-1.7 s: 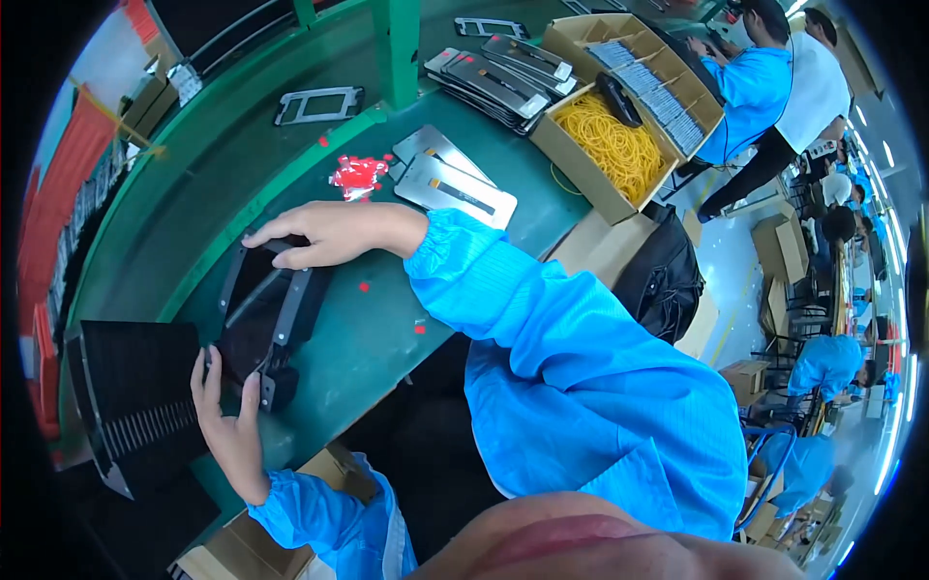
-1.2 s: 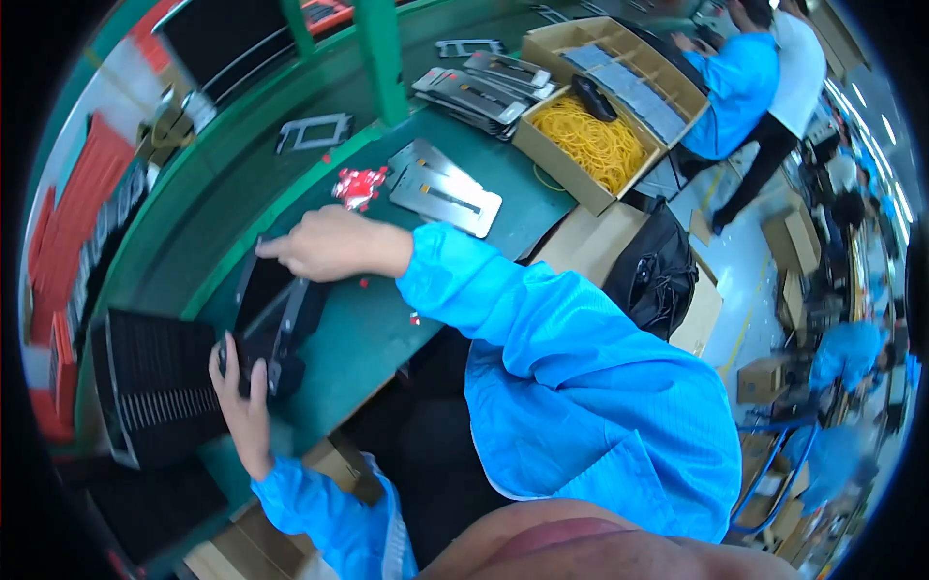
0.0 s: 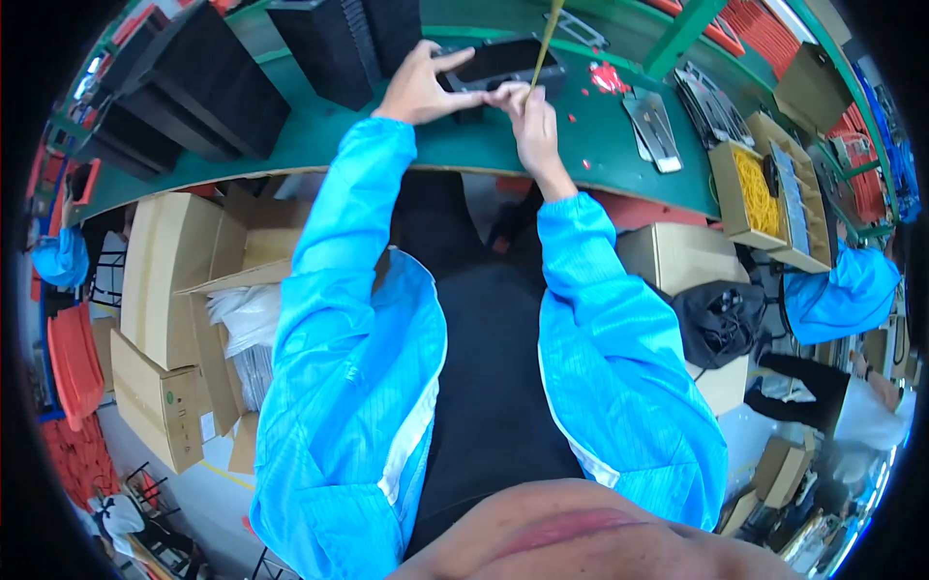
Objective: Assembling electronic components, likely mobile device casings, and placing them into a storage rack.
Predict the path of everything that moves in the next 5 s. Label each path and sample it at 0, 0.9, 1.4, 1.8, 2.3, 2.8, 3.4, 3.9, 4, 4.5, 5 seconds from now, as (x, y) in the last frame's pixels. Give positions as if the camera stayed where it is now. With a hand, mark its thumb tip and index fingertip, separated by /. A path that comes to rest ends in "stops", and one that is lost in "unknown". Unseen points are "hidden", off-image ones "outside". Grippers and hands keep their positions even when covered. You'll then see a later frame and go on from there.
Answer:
black fixture tray: (501, 70) outside stops
phone screen panel: (501, 61) outside outside stops
phone screen panel: (656, 128) (656, 128) (656, 128) (656, 128) (656, 128) (656, 128) (656, 128) (644, 129) (641, 121) (584, 124) (579, 118)
silver phone mid-frame: (575, 28) (575, 28) (575, 28) (547, 24) (553, 23) (483, 85) (508, 66) stops
thin pick tool on yellow cord: (523, 101) (615, 51) hidden hidden hidden hidden hidden hidden hidden hidden hidden
left hand: (469, 93)/(466, 48) outside (377, 38)/(312, 7) (483, 118)/(446, 42) (482, 126)/(441, 45) (487, 122)/(427, 44) (456, 118)/(455, 75) (511, 112)/(493, 70) (532, 131)/(522, 93) (596, 152)/(579, 94) (548, 120)/(578, 154)
right hand: (549, 82)/(518, 106) (640, 41)/(605, 72) (604, 48)/(598, 47) (554, 24)/(550, 19) (570, 19)/(576, 20) (511, 71)/(524, 69) (582, 87)/(590, 76) (635, 148)/(645, 138) (637, 143)/(642, 132) (587, 134)/(592, 106) (567, 155)/(557, 134)

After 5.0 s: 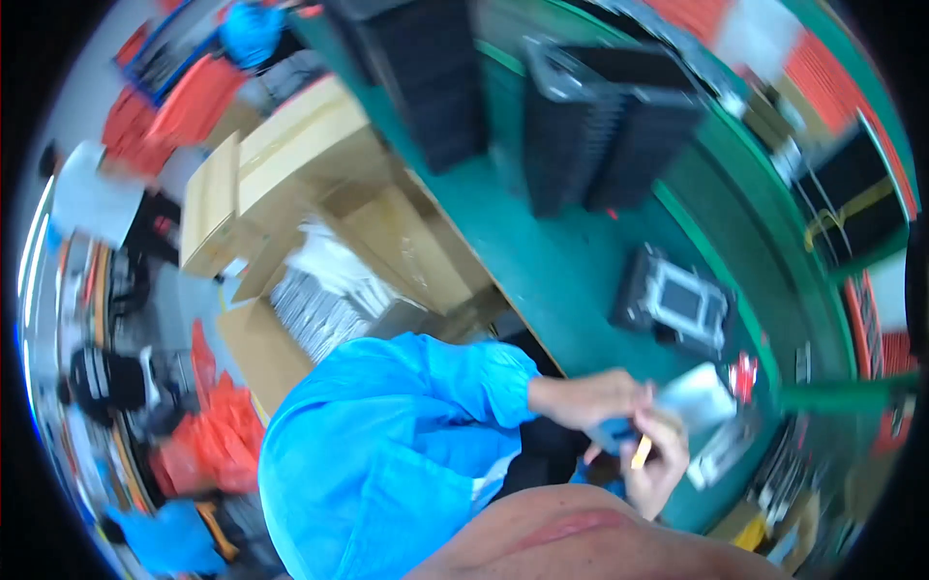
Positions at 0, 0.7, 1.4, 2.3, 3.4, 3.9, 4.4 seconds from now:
phone screen panel: (668, 410) (655, 380) (647, 372) (644, 370) (634, 310) (652, 302) (657, 292)
left hand: (641, 397)/(636, 434) (620, 331)/(661, 375) (613, 337)/(637, 389) (615, 345)/(635, 381) (619, 294)/(656, 298) (650, 282)/(674, 291) (645, 262)/(685, 277)
right hand: (622, 435)/(635, 412) (631, 428)/(647, 394) (621, 423)/(638, 393) (703, 437)/(739, 402) outside/(820, 554) outside/(783, 577) unknown

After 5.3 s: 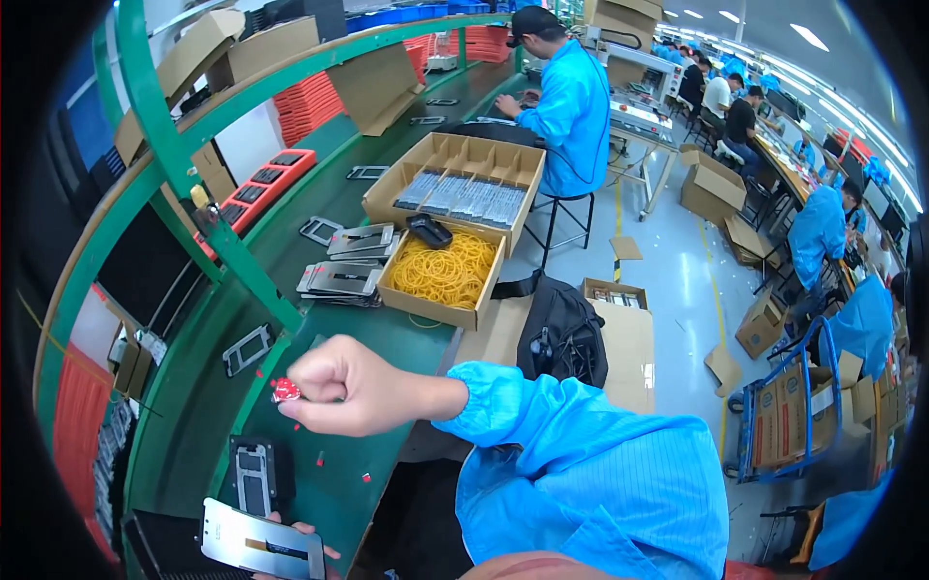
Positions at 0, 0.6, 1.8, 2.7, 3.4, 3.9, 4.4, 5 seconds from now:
phone screen panel: (263, 542) (270, 547) (274, 532) (270, 498) (222, 523) (247, 474) (254, 473) (255, 476)
left hand: (257, 576)/(246, 532) (261, 577)/(258, 533) (262, 562)/(263, 517) (273, 545)/(278, 485) (244, 553)/(218, 541) (265, 486)/(220, 481) (275, 488)/(222, 477) (278, 493)/(228, 484)
right hand: (291, 418)/(345, 399) (297, 484)/(339, 469) (322, 460)/(325, 470) (312, 506)/(288, 500) (239, 411)/(236, 414) (245, 412)/(245, 425) (256, 441)/(246, 430) (266, 451)/(249, 433)

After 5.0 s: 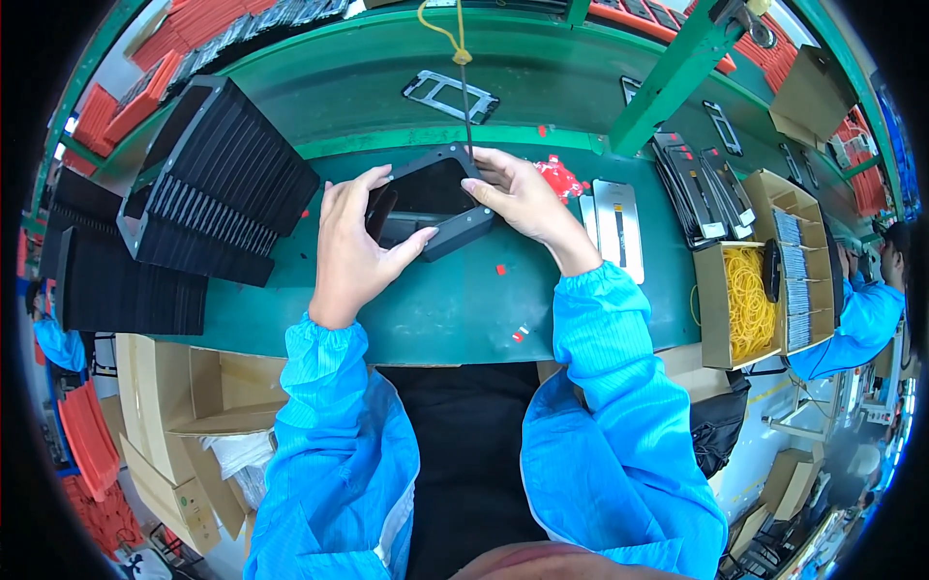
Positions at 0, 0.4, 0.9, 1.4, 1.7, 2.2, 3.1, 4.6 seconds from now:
black fixture tray: (433, 202) (433, 202) (433, 202) (433, 202) (433, 202) (388, 202) (164, 154) (164, 154)
phone screen panel: (427, 194) (412, 205) (403, 207) (403, 207) (403, 207) (377, 199) (160, 147) (160, 147)
silver phone mid-frame: (450, 96) (450, 96) (450, 96) (450, 96) (450, 96) (450, 96) (450, 96) (413, 215)
thin pick tool on yellow cord: (466, 104) (466, 104) (466, 104) (436, 229) (426, 272) (442, 244) (454, 75) (454, 75)
left hand: (424, 233)/(389, 166) (374, 252)/(344, 196) (375, 250)/(364, 205) (385, 282)/(372, 205) (387, 280)/(374, 207) (359, 264)/(345, 193) (389, 292)/(340, 215) (397, 287)/(369, 212)
right hand: (464, 186)/(464, 150) (467, 185)/(468, 148) (473, 135)/(475, 99) (428, 225)/(448, 262) (433, 301)/(442, 310) (428, 242)/(438, 270) (462, 138)/(463, 137) (441, 215)/(452, 211)

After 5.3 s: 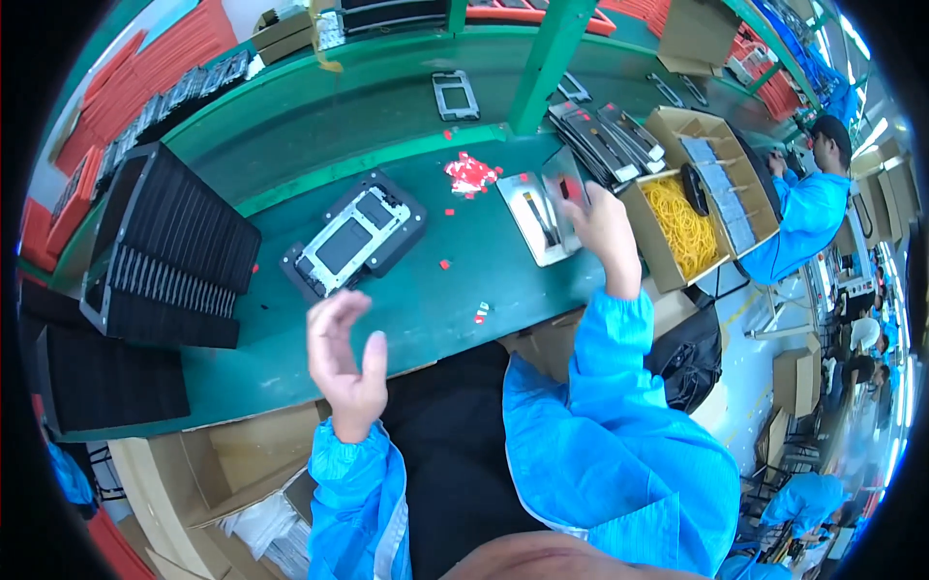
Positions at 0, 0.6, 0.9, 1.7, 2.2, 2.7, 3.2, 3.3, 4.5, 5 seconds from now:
black fixture tray: (353, 239) (353, 239) (353, 239) (353, 239) (353, 239) (353, 239) (353, 239) (353, 239) (354, 234) (190, 210)
phone screen panel: (563, 188) (412, 329) (418, 325) (359, 209) (367, 220) (365, 221) (358, 235) (358, 235) (345, 230) (184, 198)
thin pick tool on yellow cord: (361, 104) (361, 104) (361, 104) (361, 104) (361, 104) (361, 104) (361, 104) (361, 104) (384, 260) (417, 247)
left hand: (366, 333)/(333, 286) (408, 337)/(446, 317) (359, 324)/(432, 316) (360, 242)/(323, 192) (367, 258)/(331, 202) (365, 259)/(326, 203) (336, 291)/(305, 252) (338, 294)/(306, 257) (350, 295)/(314, 245) (218, 291)/(173, 214)
right hand: (558, 201)/(574, 203) (440, 302)/(435, 281) (420, 358)/(414, 311) (403, 156)/(386, 159) (394, 206)/(384, 177) (393, 208)/(385, 172) (417, 123)/(406, 126) (415, 84)/(393, 99) (362, 266)/(388, 291) (391, 238)/(412, 276)

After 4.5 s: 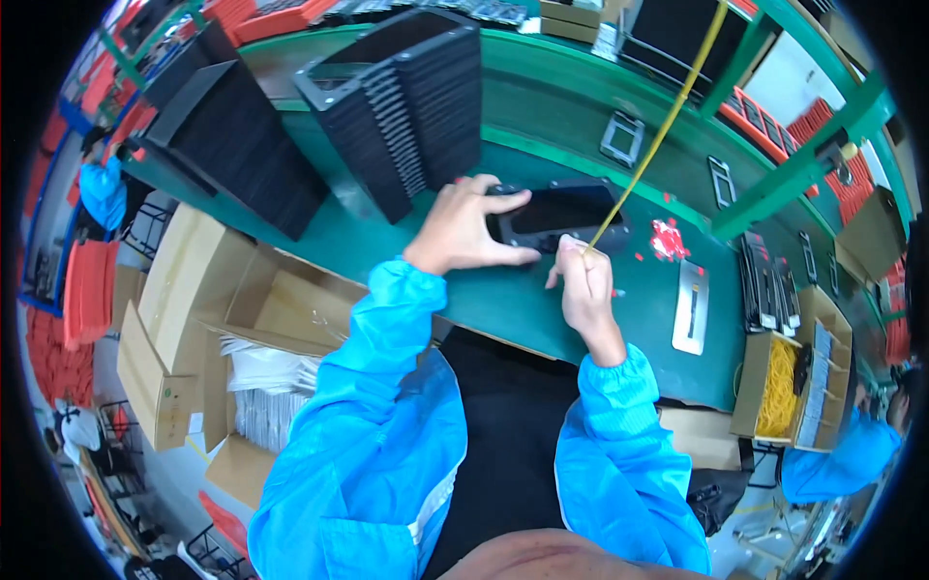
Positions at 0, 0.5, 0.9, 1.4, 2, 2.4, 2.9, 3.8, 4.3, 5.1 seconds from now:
black fixture tray: (556, 217) (495, 98) (383, 53) stops
phone screen panel: (556, 210) (506, 86) (383, 45) stops
phone screen panel: hidden hidden hidden hidden hidden hidden hidden (559, 312) (582, 338) (558, 210)
silver phone mid-frame: (623, 138) (623, 138) (623, 138) (592, 129) (568, 186) (547, 224) (556, 222) stops
thin pick tool on yellow cord: (575, 254) (615, 263) (673, 207) (643, 182) (615, 161) stops
left hand: (523, 261)/(521, 202) (460, 172)/(486, 88) (357, 92)/(323, 46) (519, 278)/(507, 197) (519, 275)/(484, 175) (521, 279)/(523, 210) (508, 277)/(506, 216) (563, 359)/(549, 279) (564, 376)/(591, 325) (537, 251)/(530, 195)
right hand: (560, 246)/(559, 279) (607, 242)/(594, 280) (661, 192)/(656, 217) (599, 136)/(603, 134) (596, 179)/(600, 182) (567, 226)/(579, 227) (710, 249)/(720, 240) (574, 307)/(581, 283) (652, 289)/(653, 299) (619, 225)/(599, 227)

